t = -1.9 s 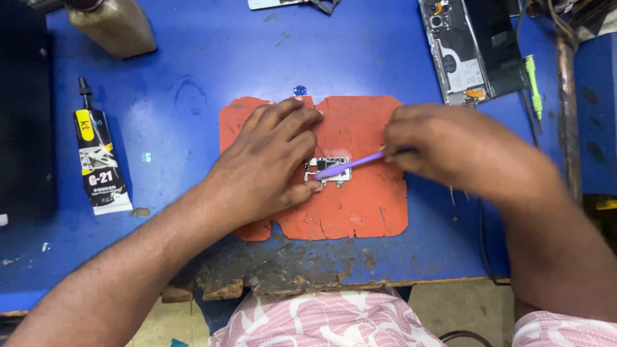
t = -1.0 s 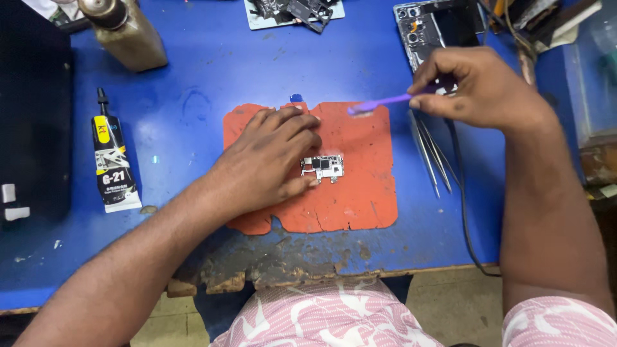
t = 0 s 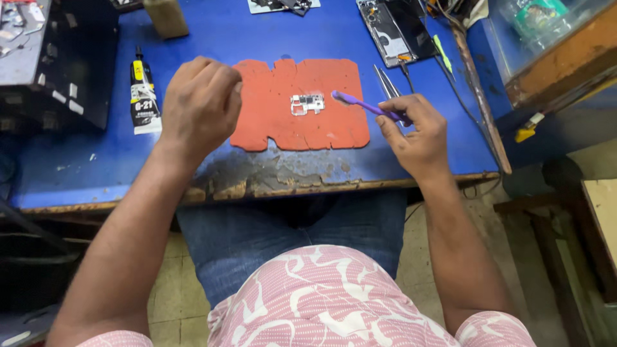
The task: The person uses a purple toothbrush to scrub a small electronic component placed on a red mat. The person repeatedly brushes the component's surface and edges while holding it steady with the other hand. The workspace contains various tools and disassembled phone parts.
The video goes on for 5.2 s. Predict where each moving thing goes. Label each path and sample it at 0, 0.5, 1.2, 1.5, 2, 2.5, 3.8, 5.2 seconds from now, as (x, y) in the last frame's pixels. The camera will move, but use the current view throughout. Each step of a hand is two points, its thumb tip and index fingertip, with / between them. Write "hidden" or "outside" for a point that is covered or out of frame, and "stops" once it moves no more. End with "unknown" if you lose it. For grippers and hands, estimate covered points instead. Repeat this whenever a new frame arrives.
purple toothbrush: (374, 109) (381, 102) (367, 119) (366, 120) (375, 107) (384, 100) (395, 103) outside
small phone circuit board: (308, 103) (308, 103) (308, 103) (308, 103) (308, 103) (308, 103) (308, 103) (315, 8)
left hand: (235, 85)/(234, 84) (205, 110)/(204, 112) (196, 115)/(190, 109) (194, 116)/(190, 110) (195, 111)/(192, 91) (211, 109)/(212, 68) (201, 102)/(199, 73) (308, 71)/(313, 48)
right hand: (375, 111)/(381, 100) (383, 103)/(391, 92) (373, 122)/(380, 112) (373, 125)/(381, 113) (382, 114)/(390, 102) (391, 110)/(399, 98) (397, 111)/(409, 102) outside

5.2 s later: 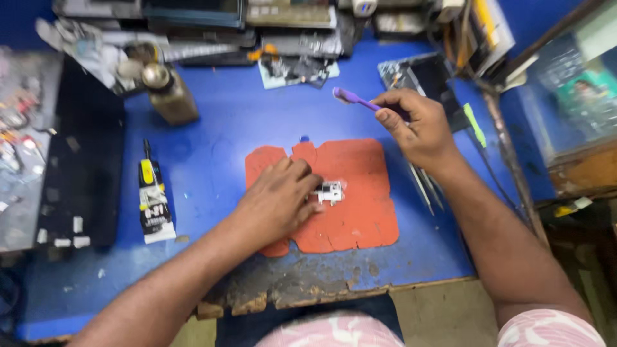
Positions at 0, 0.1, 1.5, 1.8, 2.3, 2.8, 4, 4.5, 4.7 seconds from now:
purple toothbrush: (373, 107) (370, 116) (332, 184) (343, 180) (346, 167) (331, 187) (349, 164) (329, 188) (347, 166)
small phone circuit board: (330, 192) (327, 187) (311, 195) (317, 195) stops
left hand: (320, 211)/(319, 182) (315, 204)/(317, 179) (293, 196)/(315, 157) (294, 198)/(313, 157) (299, 193)/(317, 163) (298, 193)/(319, 163) (298, 193)/(317, 168) stops
right hand: (366, 104)/(368, 94) (368, 114)/(369, 106) (353, 164)/(345, 169) (366, 167)/(361, 167) (353, 157)/(349, 155) (358, 172)/(342, 168) (358, 163)/(356, 156) (351, 174)/(343, 166) (356, 161)/(349, 157)

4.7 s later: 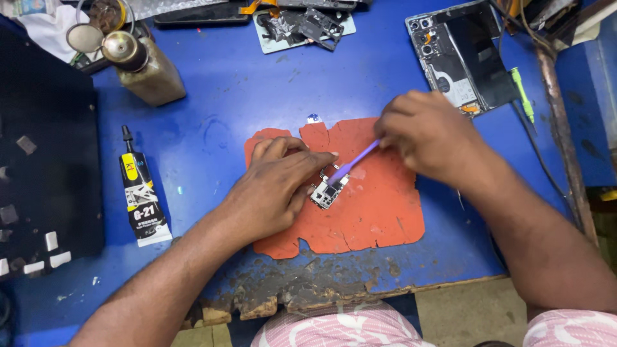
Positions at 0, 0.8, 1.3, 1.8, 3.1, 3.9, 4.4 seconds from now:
purple toothbrush: (368, 150) (352, 169) (368, 153) (358, 160) (364, 152) (346, 175) (366, 156)
right hand: (380, 144)/(372, 141) (386, 146)/(382, 147) (383, 149)/(382, 143) (390, 150)/(386, 148) (387, 143)/(379, 146) (386, 155)/(375, 156) (387, 145)/(380, 147)

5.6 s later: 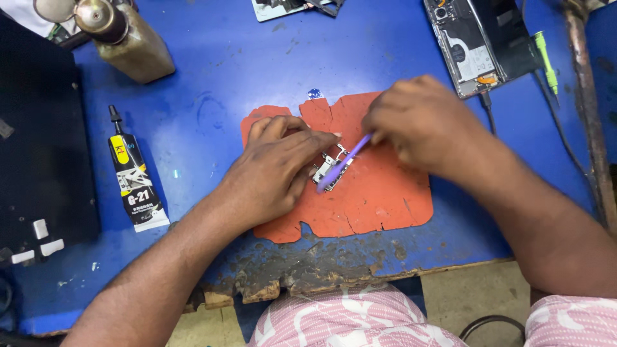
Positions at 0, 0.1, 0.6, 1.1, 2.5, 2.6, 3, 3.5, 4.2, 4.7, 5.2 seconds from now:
purple toothbrush: (355, 151) (370, 130) (349, 153) (362, 137) (354, 153) (366, 138) (375, 128) (352, 155) (351, 154) (372, 130) (356, 150)
right hand: (390, 139)/(375, 133) (388, 120)/(384, 117) (393, 133)/(378, 133) (391, 128)/(383, 130) (392, 130)/(382, 132) (400, 129)/(390, 129) (399, 121)/(391, 122) (391, 133)/(379, 134) (386, 130)/(378, 135) (397, 122)/(388, 121) (394, 129)/(384, 130)

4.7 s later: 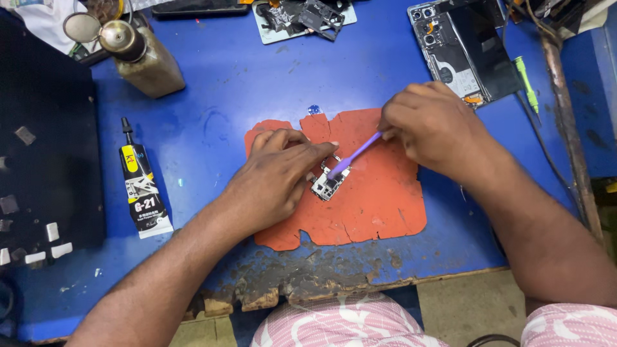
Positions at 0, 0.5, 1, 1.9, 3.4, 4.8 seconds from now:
purple toothbrush: (368, 144) (353, 162) (369, 144) (362, 158) (359, 152) (346, 161)
right hand: (391, 136)/(383, 135) (389, 143)/(379, 143) (391, 135)/(384, 136) (393, 147)/(384, 146) (388, 142)/(377, 143) (380, 147)/(374, 148)

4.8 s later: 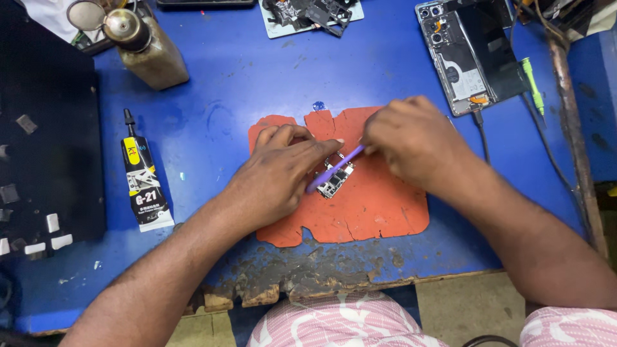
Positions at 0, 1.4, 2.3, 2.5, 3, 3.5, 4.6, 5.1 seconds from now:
purple toothbrush: (351, 156) (349, 167) (368, 144) (358, 156) (368, 147) (376, 142) (368, 147) (356, 167)
right hand: (386, 144)/(380, 144) (384, 143)/(377, 145) (392, 133)/(383, 136) (396, 146)/(386, 144) (395, 138)/(383, 134) (386, 148)/(394, 128) (367, 115)/(384, 111) (372, 125)/(373, 113)

